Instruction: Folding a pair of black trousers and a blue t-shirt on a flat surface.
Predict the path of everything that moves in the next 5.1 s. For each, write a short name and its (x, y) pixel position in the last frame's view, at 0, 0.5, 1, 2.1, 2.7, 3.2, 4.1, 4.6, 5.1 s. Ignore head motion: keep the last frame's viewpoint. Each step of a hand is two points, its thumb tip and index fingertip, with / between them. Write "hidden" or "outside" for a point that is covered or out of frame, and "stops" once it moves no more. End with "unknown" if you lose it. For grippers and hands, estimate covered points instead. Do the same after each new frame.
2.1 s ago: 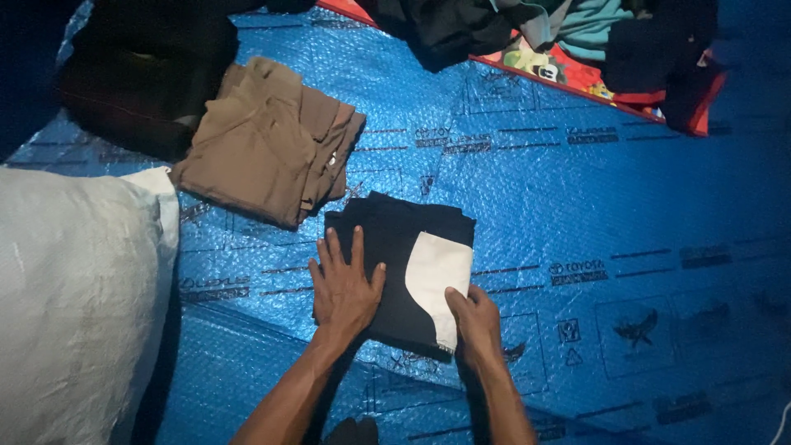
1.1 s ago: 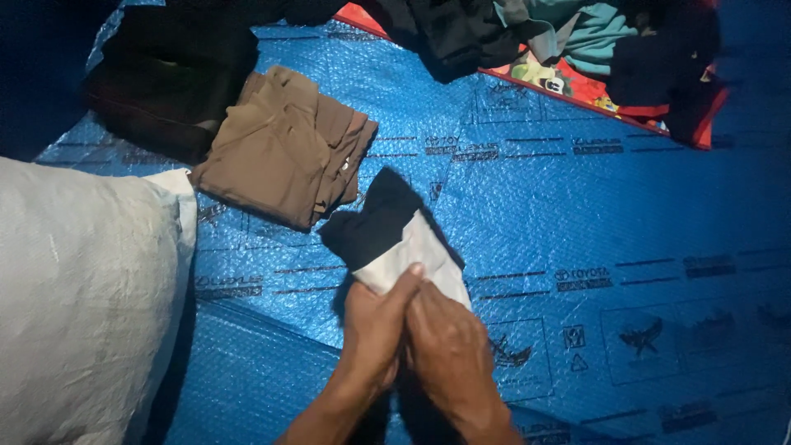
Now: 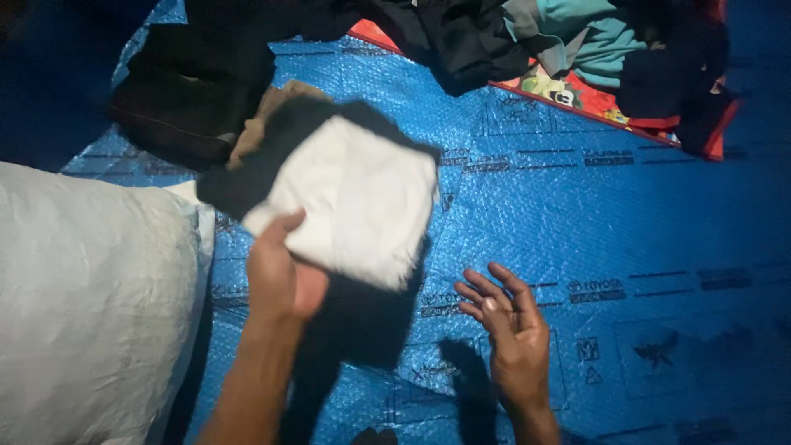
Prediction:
black trousers with white pocket lining: (328, 185) (302, 158) (292, 162) (290, 151) (313, 162) stops
left hand: (299, 214)/(311, 192) (273, 183)/(278, 178) (248, 184)/(257, 185) (261, 179)/(263, 179) (349, 226)/(339, 180) (333, 219)/(340, 179) (340, 212)/(355, 170) (356, 223)/(361, 173) (375, 219)/(377, 185)
right hand: (489, 299)/(493, 265) (436, 316)/(439, 288) (434, 318)/(434, 295) (433, 331)/(430, 315) (436, 334)/(433, 319) (433, 338)/(431, 322) (460, 312)/(459, 293) (594, 340)/(577, 318) (649, 276)/(623, 256)

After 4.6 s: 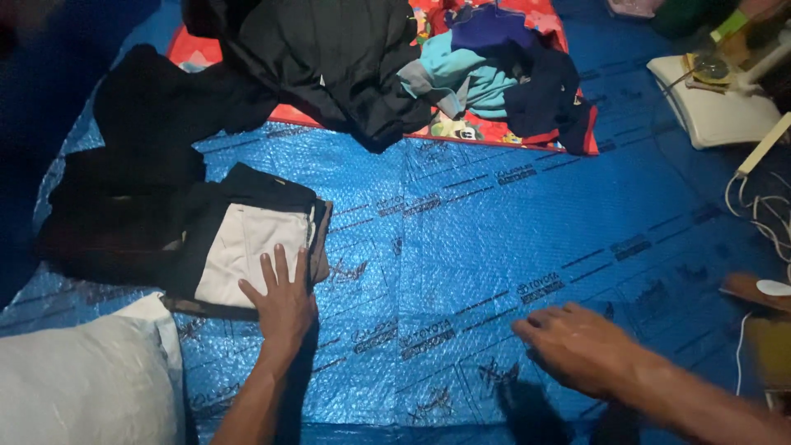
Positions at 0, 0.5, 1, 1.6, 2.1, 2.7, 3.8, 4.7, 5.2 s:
navy t-shirt with red trim: (546, 101) (546, 101) (546, 101) (568, 100) (580, 115) (653, 250) (768, 291) (750, 226) (586, 235)
left hand: (308, 297)/(301, 249) (326, 288)/(319, 255) (410, 249)/(418, 226) (465, 246)/(464, 230) (470, 243)/(472, 222) (563, 273)/(592, 241) (687, 303)/(679, 284) (561, 249)/(560, 244) (473, 296)/(451, 299)
right hand: (542, 346)/(524, 330) (569, 273)/(546, 260) (570, 205)/(563, 197) (537, 158)/(528, 136) (608, 111)/(605, 110) (674, 236)/(649, 225) unknown

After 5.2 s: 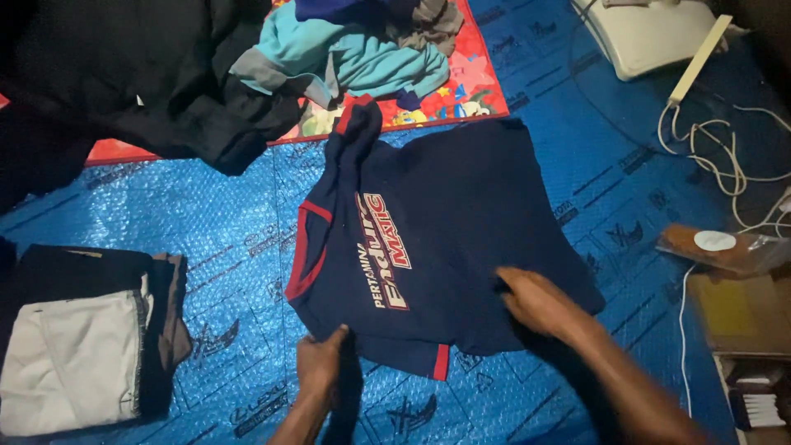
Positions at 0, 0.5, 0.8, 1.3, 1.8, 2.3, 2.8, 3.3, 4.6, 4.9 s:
navy t-shirt with red trim: (445, 241) (454, 248) (447, 249) (438, 288) (439, 306) (435, 296) (430, 294) (433, 290) hidden (440, 119)
left hand: (345, 326)/(328, 330) (376, 335)/(354, 339) (335, 344)/(325, 338) (304, 404)/(283, 393) (317, 323)/(291, 307) (324, 256)/(320, 220) (258, 234)/(239, 220) (255, 225)/(244, 227) unknown
right hand: (509, 300)/(498, 272) (563, 327)/(563, 309) (560, 347)/(563, 336) (549, 417)/(542, 398) (524, 332)/(529, 320) (503, 256)/(518, 227) (510, 250)/(528, 222) (512, 246)/(530, 219) unknown

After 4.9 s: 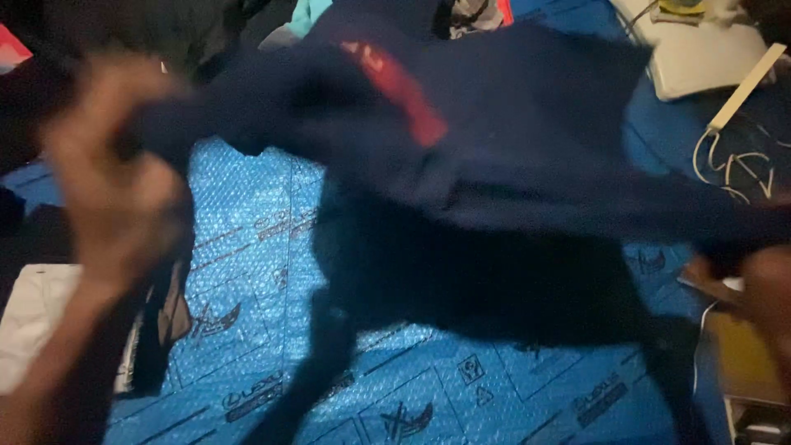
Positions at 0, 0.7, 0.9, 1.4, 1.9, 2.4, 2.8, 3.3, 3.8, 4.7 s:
navy t-shirt with red trim: (470, 130) (410, 249) (407, 251) (411, 285) (407, 295) (402, 259) (400, 263) (399, 260) (398, 261) (392, 279)
left hand: (169, 156)/(198, 111) (289, 341)/(263, 317) (286, 337)/(271, 336) outside/(250, 404) (255, 415)/(264, 388) (245, 318)/(225, 297) (237, 349)/(217, 348) (228, 350)/(210, 351) (206, 349)/(200, 349) (252, 274)/(232, 270)

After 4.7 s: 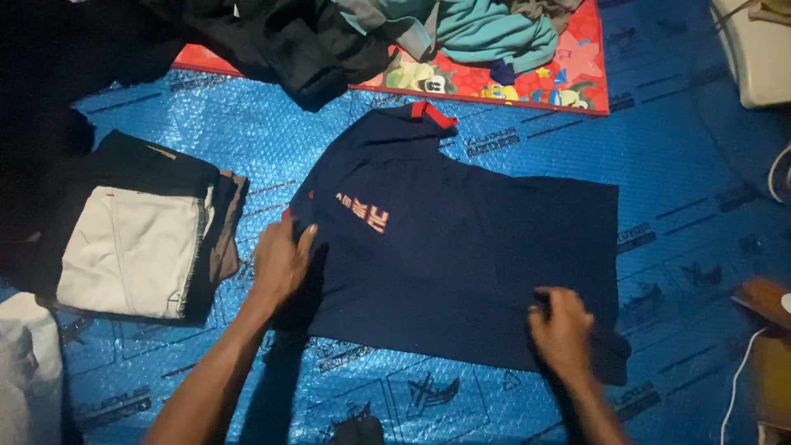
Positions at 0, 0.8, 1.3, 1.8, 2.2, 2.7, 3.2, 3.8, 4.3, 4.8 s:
navy t-shirt with red trim: (445, 257) (444, 253) (437, 251) (443, 252) (443, 254) (437, 255) (438, 250) (431, 252) (430, 251) (438, 251)
left hand: (313, 231)/(293, 225) (322, 207)/(326, 198) (328, 222)/(329, 212) (299, 290)/(297, 253) (261, 309)/(253, 293) (287, 308)/(280, 286) (280, 302)/(266, 294) (245, 323)/(249, 297) (265, 331)/(266, 301) (343, 323)/(338, 285)
right hand: (533, 311)/(540, 292) (527, 318)/(540, 288) (434, 280)/(443, 239) (374, 288)/(366, 273) (423, 331)/(414, 319) (401, 286)/(417, 267) (443, 260)/(456, 256) (396, 335)/(400, 322) (397, 342)/(401, 319) (384, 310)/(384, 276)

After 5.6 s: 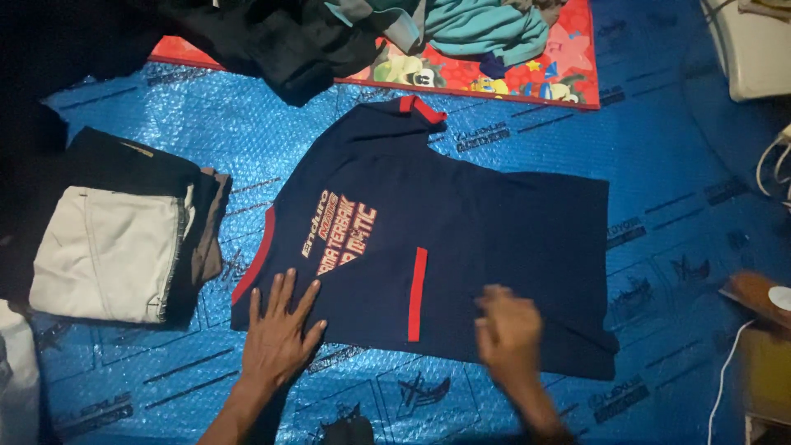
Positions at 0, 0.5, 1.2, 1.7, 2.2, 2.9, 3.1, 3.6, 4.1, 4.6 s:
navy t-shirt with red trim: (433, 251) (438, 250) (444, 245) (443, 246) (451, 247) (445, 247) (436, 245) (426, 244) (426, 244) (421, 232)
left hand: (323, 324)/(316, 280) (327, 324)/(318, 280) (327, 321)/(319, 279) (373, 302)/(361, 261) (442, 283)/(439, 269) (347, 301)/(330, 264) (309, 293)/(282, 262) (293, 290)/(263, 262) (316, 183)/(297, 148) (379, 112)/(384, 77)
right hand: (480, 324)/(484, 301) (596, 321)/(599, 311) (603, 310)/(613, 305) (607, 305)/(632, 300) (616, 316)/(636, 303) (514, 311)/(529, 283) (536, 305)/(555, 279) (553, 305)/(577, 285) (573, 257)/(598, 237) (563, 198)/(567, 164)

